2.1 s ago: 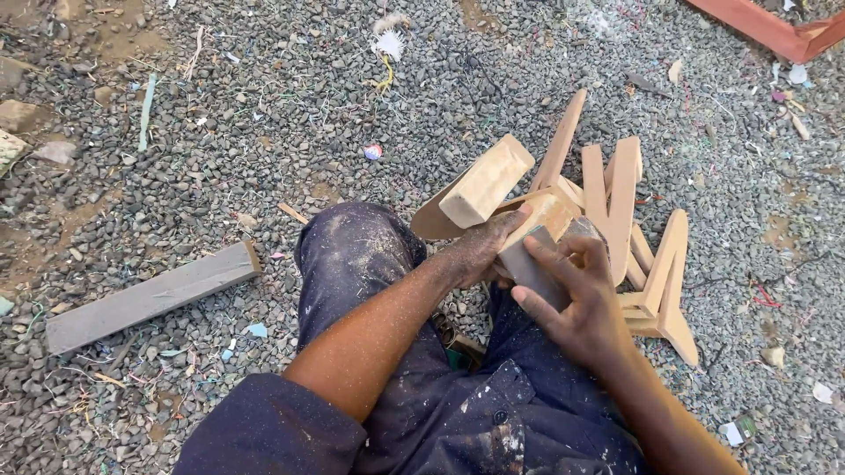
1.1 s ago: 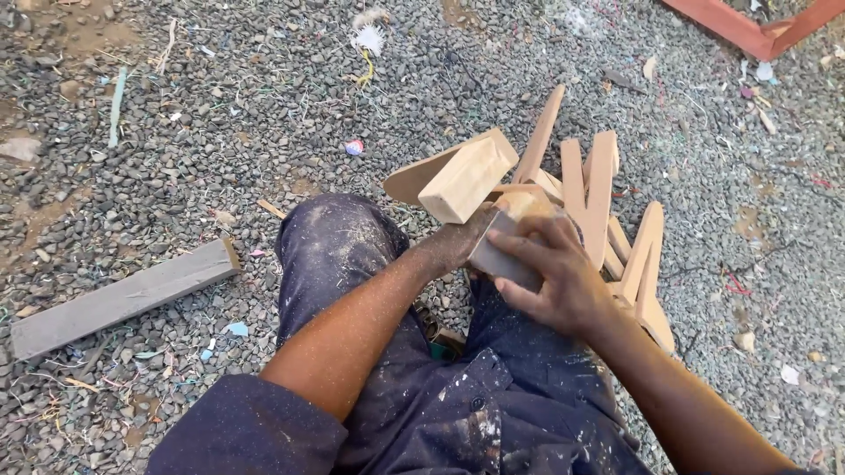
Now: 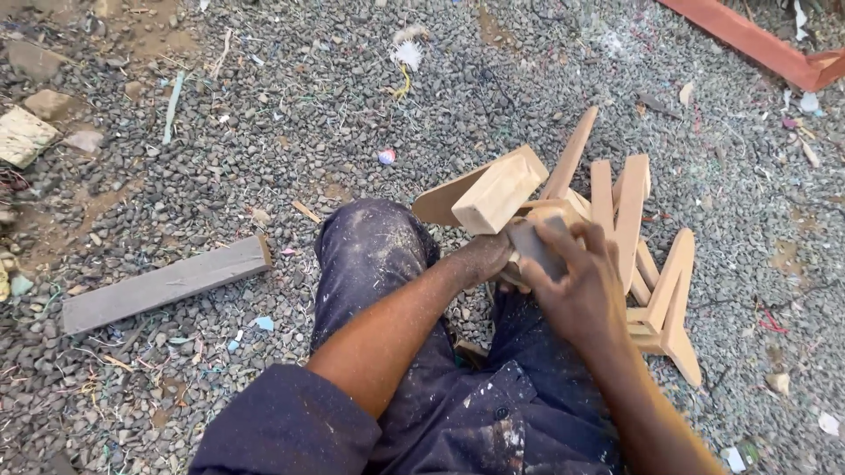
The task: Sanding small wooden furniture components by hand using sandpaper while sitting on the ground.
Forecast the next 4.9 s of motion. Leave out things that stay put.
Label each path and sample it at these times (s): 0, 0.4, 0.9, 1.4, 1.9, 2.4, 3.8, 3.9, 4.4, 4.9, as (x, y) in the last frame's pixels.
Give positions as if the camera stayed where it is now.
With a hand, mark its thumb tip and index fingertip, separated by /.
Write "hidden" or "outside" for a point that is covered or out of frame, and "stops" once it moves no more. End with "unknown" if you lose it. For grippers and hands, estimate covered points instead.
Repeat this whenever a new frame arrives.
small gray sanding block: (536, 251) (532, 267) (552, 234) (526, 259) (546, 237) (552, 227) (524, 266) (536, 240) (548, 219) (540, 231)
left hand: (514, 238)/(518, 244) (519, 216)/(528, 234) (540, 221)/(535, 252) (530, 215)/(531, 234) (543, 222)/(538, 253) (536, 218)/(532, 240) (530, 215)/(534, 240) (527, 218)/(534, 241) (537, 221)/(548, 263) (532, 217)/(532, 240)
right hand: (522, 265)/(540, 229) (518, 274)/(532, 245) (542, 222)/(560, 208) (524, 247)/(533, 235) (535, 223)/(555, 216) (552, 210)/(564, 202) (520, 248)/(534, 237) (532, 223)/(549, 216) (545, 203)/(562, 195) (541, 218)/(554, 210)

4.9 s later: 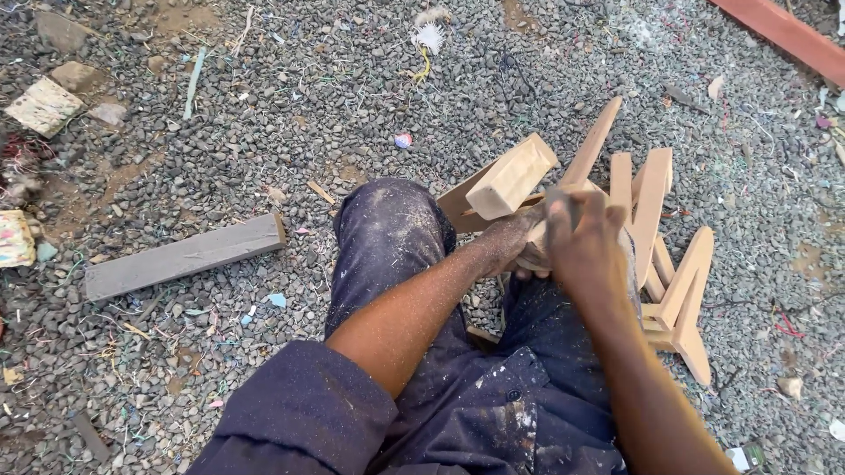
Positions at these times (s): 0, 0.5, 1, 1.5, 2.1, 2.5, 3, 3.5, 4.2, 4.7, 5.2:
small gray sanding block: (561, 220) (543, 257) (559, 240) (594, 214) (573, 234) (585, 231) (591, 223) (582, 231) (577, 239) (568, 230) (562, 236)
left hand: (552, 208)/(550, 232) (538, 216)/(536, 236) (560, 219)/(546, 247) (536, 213)/(536, 226) (546, 206)/(534, 208) (540, 203)/(540, 229) (540, 216)/(546, 231) (535, 217)/(540, 236) (534, 209)/(539, 234) (538, 209)/(538, 233) (563, 207)/(539, 242)
right hand: (563, 207)/(576, 200) (538, 242)/(553, 234) (552, 238)/(567, 222) (585, 208)/(593, 196) (561, 246)/(566, 221) (568, 231)/(585, 205) (581, 228)/(589, 200) (571, 240)/(576, 205) (556, 247)/(563, 212) (557, 239)/(559, 209) (554, 242)/(550, 222)

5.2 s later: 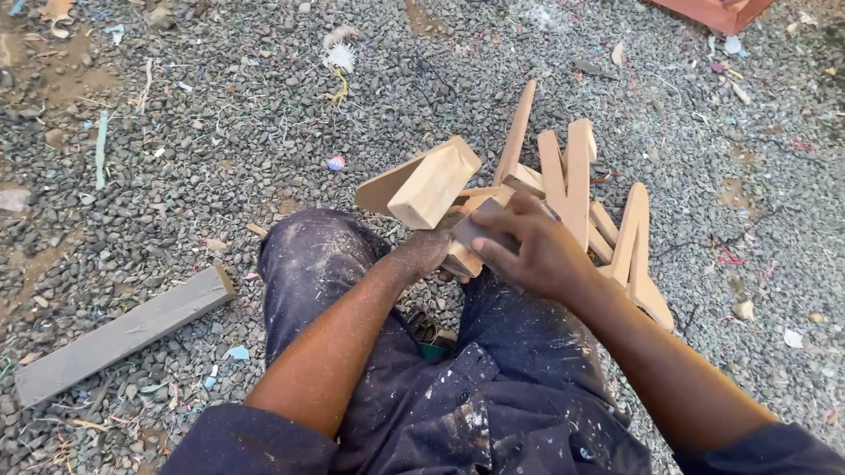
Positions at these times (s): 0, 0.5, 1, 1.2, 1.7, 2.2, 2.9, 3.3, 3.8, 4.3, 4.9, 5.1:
small gray sanding block: (485, 234) (491, 228) (501, 211) (502, 204) (485, 235) (483, 236) (499, 214) (488, 255) (498, 226) (490, 228) (475, 234) (472, 236)
left hand: (481, 205)/(473, 241) (484, 201)/(477, 240) (475, 207)/(464, 226) (467, 211)/(464, 228) (452, 197)/(471, 221) (451, 198)/(470, 229) (463, 216)/(475, 231) (465, 217)/(479, 224) (464, 219)/(482, 240) (459, 215)/(478, 238) stops
right hand: (477, 242)/(472, 221) (487, 237)/(474, 217) (494, 212)/(486, 192) (498, 207)/(496, 189) (484, 232)/(476, 214) (481, 237)/(471, 217) (498, 208)/(493, 190) (486, 247)/(469, 230) (497, 221)/(486, 202) (489, 221)/(487, 198) (478, 221)/(483, 202) (469, 218)/(473, 203)

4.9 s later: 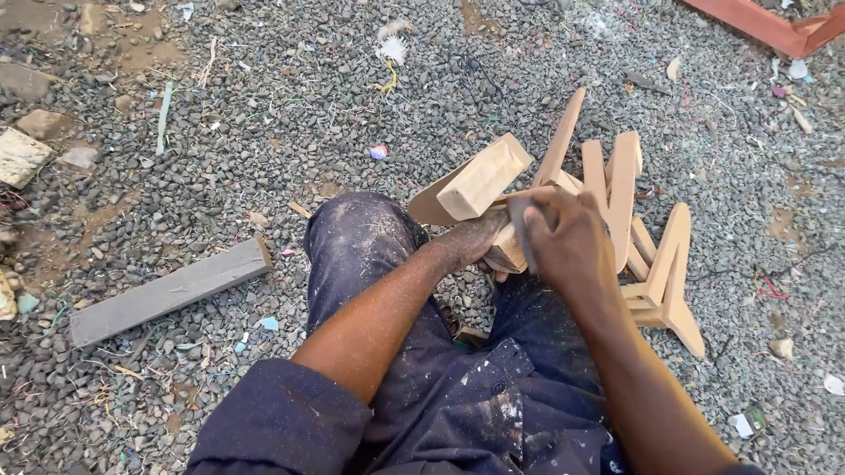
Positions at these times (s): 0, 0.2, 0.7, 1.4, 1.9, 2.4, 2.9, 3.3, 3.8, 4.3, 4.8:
small gray sanding block: (527, 231) (524, 233) (524, 215) (535, 210) (505, 249) (530, 212) (503, 258) (498, 256) (526, 221) (502, 258) (542, 225)
left hand: (515, 218)/(519, 239) (510, 218)/(520, 236) (513, 216)/(520, 239) (506, 210)/(512, 236) (516, 211)/(518, 238) (511, 211)/(521, 238) (514, 211)/(529, 226) (513, 206)/(528, 219) (513, 206)/(522, 231) (511, 202)/(519, 235) (513, 203)/(523, 227)
right hand: (532, 218)/(538, 200) (525, 214)/(529, 201) (531, 198)/(533, 185) (537, 195)/(543, 181) (507, 230)/(513, 212) (536, 198)/(542, 183) (508, 238)/(510, 221) (505, 235)/(507, 218) (533, 205)/(537, 191) (512, 241)/(513, 220) (551, 208)/(553, 194)

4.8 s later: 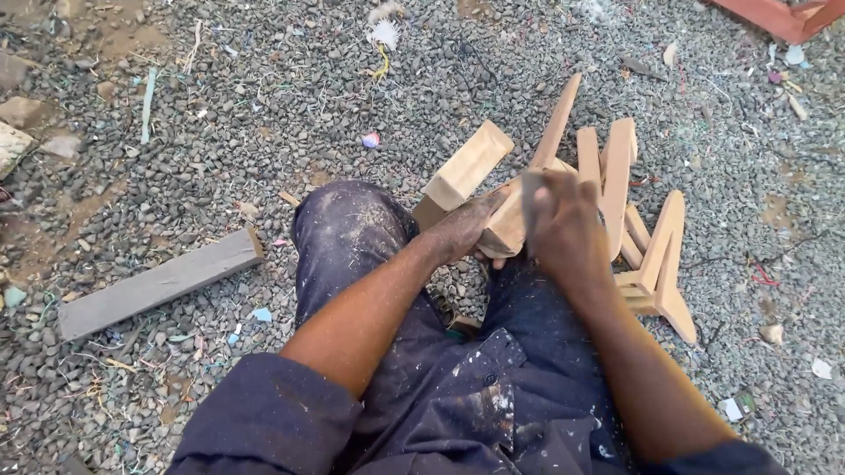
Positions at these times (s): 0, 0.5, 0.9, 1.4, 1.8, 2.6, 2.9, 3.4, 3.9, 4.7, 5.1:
V-shaped wooden component with two blocks: (485, 197) (485, 195) (482, 194) (482, 195) (460, 190) (465, 198) (473, 200) (475, 198) (477, 196) (485, 192) (492, 190)
small gray sanding block: (535, 211) (538, 226) (558, 221) (557, 229) (523, 263) (523, 263) (530, 259) (528, 265) (531, 264) (569, 225) (578, 236)
left hand: (505, 189)/(515, 214) (504, 192)/(515, 209) (502, 179)/(524, 212) (499, 175)/(517, 189) (473, 167)/(476, 180) (478, 187)/(479, 189) (489, 187)/(480, 188) (495, 186)/(491, 193) (499, 188)/(499, 200) (530, 185)/(530, 205) (528, 195)/(515, 226)
right hand: (543, 194)/(546, 179) (544, 205)/(545, 192) (559, 203)/(586, 181) (552, 204)/(563, 187) (513, 223)/(531, 214) (512, 234)/(534, 224) (523, 226)/(544, 217) (520, 233)/(544, 222) (518, 233)/(538, 220) (552, 202)/(591, 188) (568, 208)/(599, 201)

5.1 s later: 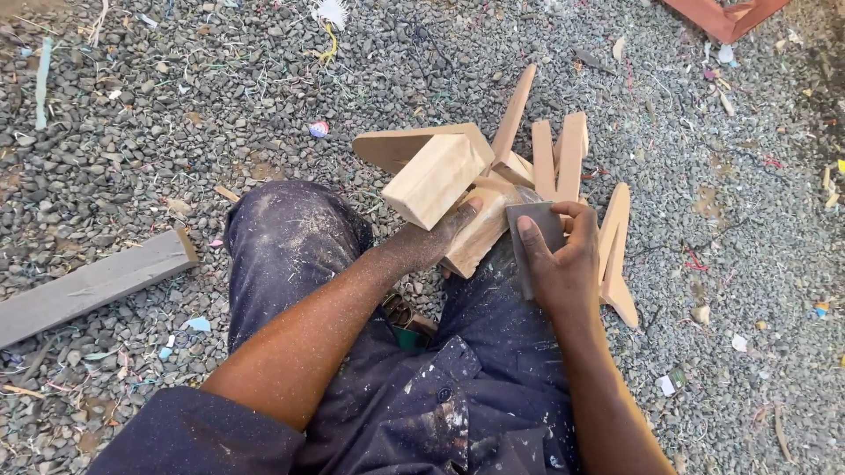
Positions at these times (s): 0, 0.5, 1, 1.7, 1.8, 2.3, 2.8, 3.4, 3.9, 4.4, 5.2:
V-shaped wooden component with two blocks: (446, 194) (441, 196) (441, 195) (438, 193) (438, 195) (436, 194) stops
small gray sanding block: (535, 245) (523, 231) (530, 224) (526, 235) (528, 233) (518, 216) (512, 211) (516, 228) (505, 210) (493, 224) (517, 246)
left hand: (483, 202)/(471, 232) (471, 208)/(459, 242) (475, 201)/(465, 235) (469, 205)/(454, 239) (469, 209)/(455, 252) (485, 209)/(463, 214) (460, 205)/(450, 238) (463, 197)/(451, 229) (466, 192)/(459, 219) (480, 187)/(449, 226) (466, 194)/(462, 228)
right hand: (525, 216)/(556, 208) (505, 203)/(547, 192) (507, 191)/(558, 183) (502, 205)/(548, 195) (502, 202)/(548, 194) (507, 181)/(544, 181) (489, 178)/(530, 175) (490, 190)/(537, 183) (489, 179)/(529, 174) (477, 192)/(513, 183) (501, 220)/(537, 210)

